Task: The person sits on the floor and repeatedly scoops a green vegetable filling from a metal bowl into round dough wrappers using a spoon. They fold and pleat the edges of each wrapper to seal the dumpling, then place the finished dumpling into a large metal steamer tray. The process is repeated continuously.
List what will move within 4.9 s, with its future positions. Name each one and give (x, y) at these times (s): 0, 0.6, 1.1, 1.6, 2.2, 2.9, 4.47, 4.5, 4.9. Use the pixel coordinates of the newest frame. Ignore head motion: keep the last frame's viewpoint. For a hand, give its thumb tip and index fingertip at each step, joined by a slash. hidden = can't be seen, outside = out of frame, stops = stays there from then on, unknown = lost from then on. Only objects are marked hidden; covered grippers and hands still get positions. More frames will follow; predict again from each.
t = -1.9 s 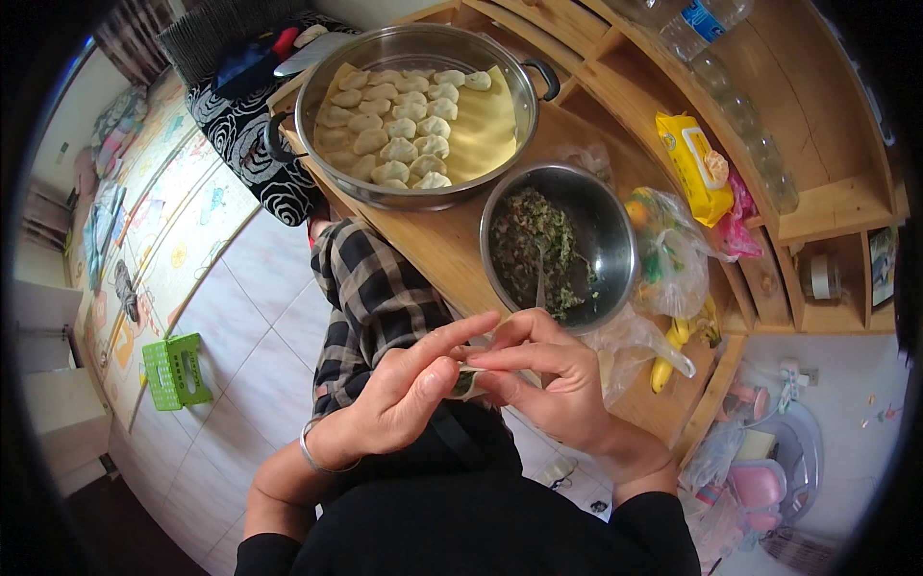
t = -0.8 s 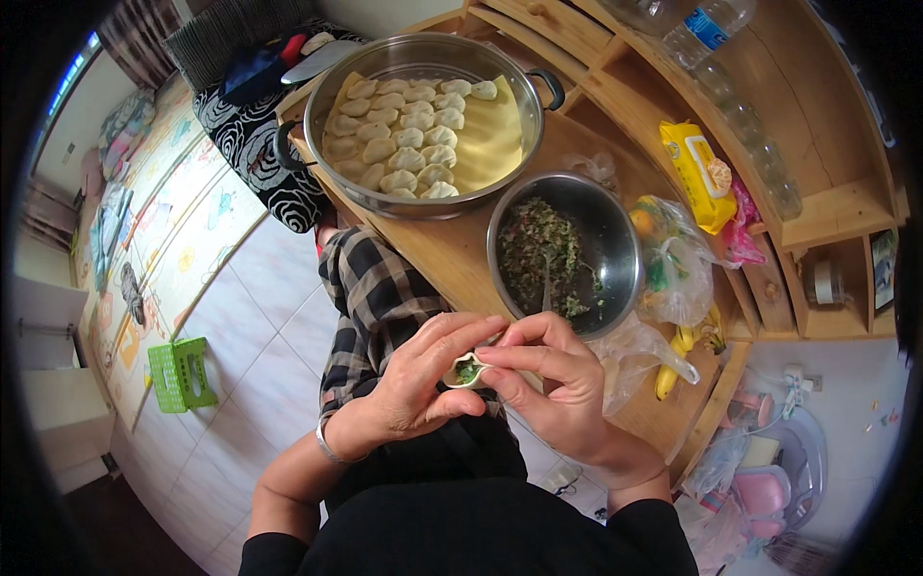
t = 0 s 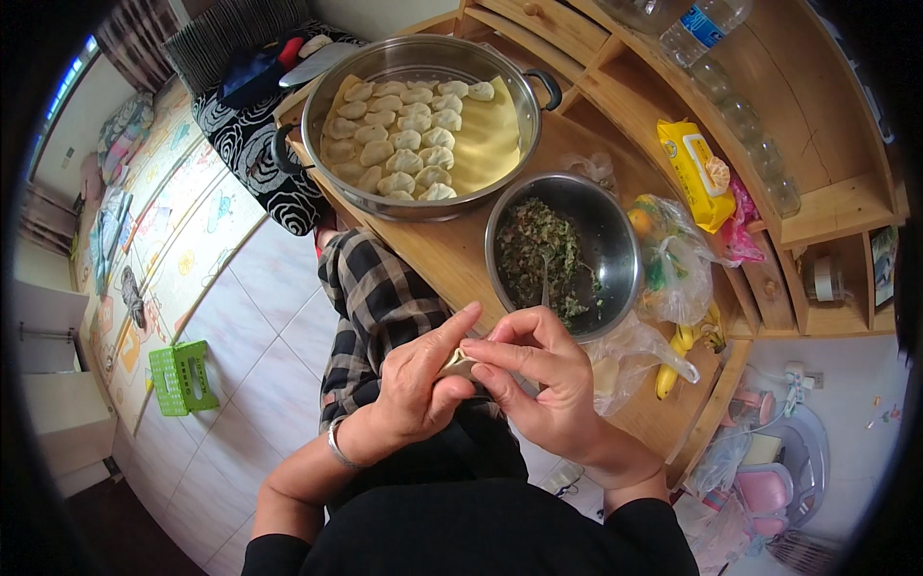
filled dumpling: (460, 364) (450, 357) (448, 361) (468, 385) (455, 381) hidden (418, 326) (418, 322) (435, 314)
left hand: (483, 378)/(470, 307) (416, 338)/(453, 294) (420, 349)/(458, 307) (436, 355)/(467, 325) (453, 382)/(474, 337) (456, 432)/(463, 409) (433, 344)/(406, 268) (428, 339)/(404, 273) (424, 324)/(418, 306)
right hand: (477, 373)/(467, 344) (459, 399)/(470, 361) (455, 402)/(468, 364) (433, 427)/(425, 312) (445, 403)/(415, 336) (457, 463)/(398, 403) (437, 335)/(440, 307) (439, 335)/(441, 306) (447, 332)/(446, 310)

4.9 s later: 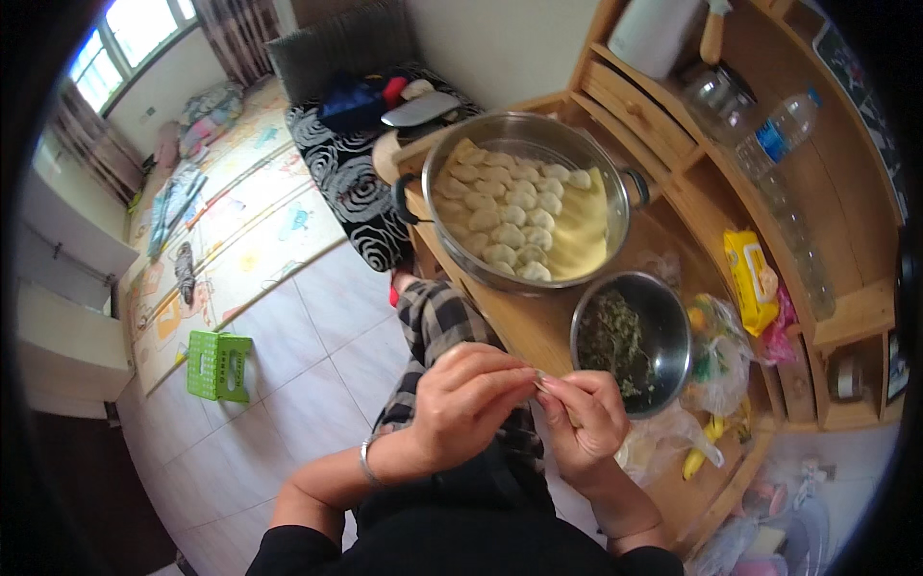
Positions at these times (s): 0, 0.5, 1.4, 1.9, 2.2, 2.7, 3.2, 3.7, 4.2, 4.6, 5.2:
filled dumpling: (537, 380) (544, 371) (586, 241) (578, 198) (581, 202) (581, 202) (577, 203) (578, 202) (577, 192) stops
left hand: (524, 387)/(528, 372) (531, 385)/(523, 369) (482, 352)/(476, 318) (443, 348)/(441, 332) (442, 339)/(441, 326) (431, 343)/(432, 333) (430, 342)/(433, 334) (434, 347)/(436, 337) (460, 392)/(469, 369) (478, 399)/(491, 384) (531, 444)/(548, 420)
right hand: (539, 395)/(547, 379) (555, 383)/(561, 371) (602, 241)/(600, 238) (587, 192)/(591, 194) (588, 196)/(591, 199) (590, 197)/(594, 194) (590, 200)/(590, 196) (595, 198)/(594, 194) (710, 344)/(713, 329) (652, 457)/(654, 451) (644, 461)/(647, 456)

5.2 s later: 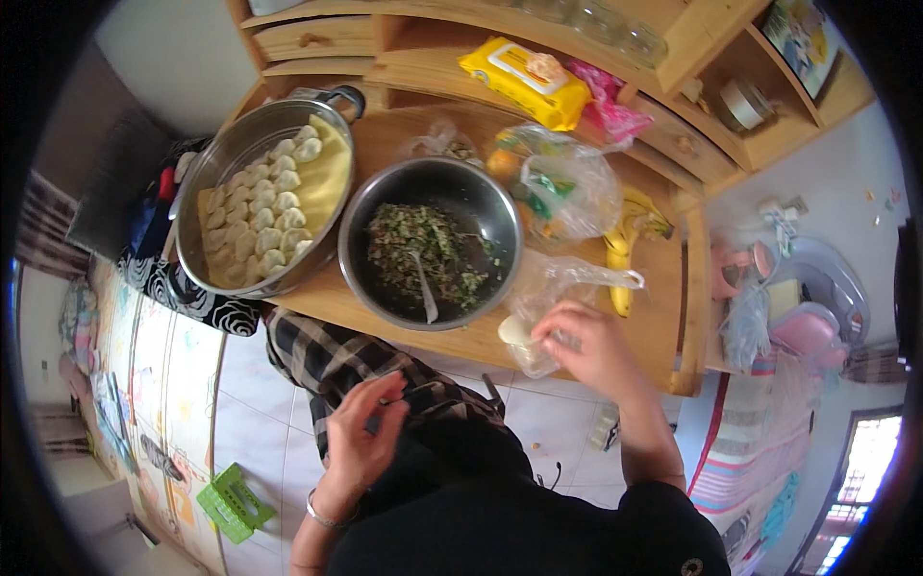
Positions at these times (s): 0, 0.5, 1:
round dough wrapper: (515, 331) (418, 396) (396, 392)
metal spoon: (425, 287) (425, 287) (474, 207)
left hand: (401, 406)/(396, 374) (412, 400)/(426, 387) (391, 394)/(407, 385)
right hand: (538, 342)/(538, 335) (448, 322)/(435, 314) (484, 218)/(478, 212)

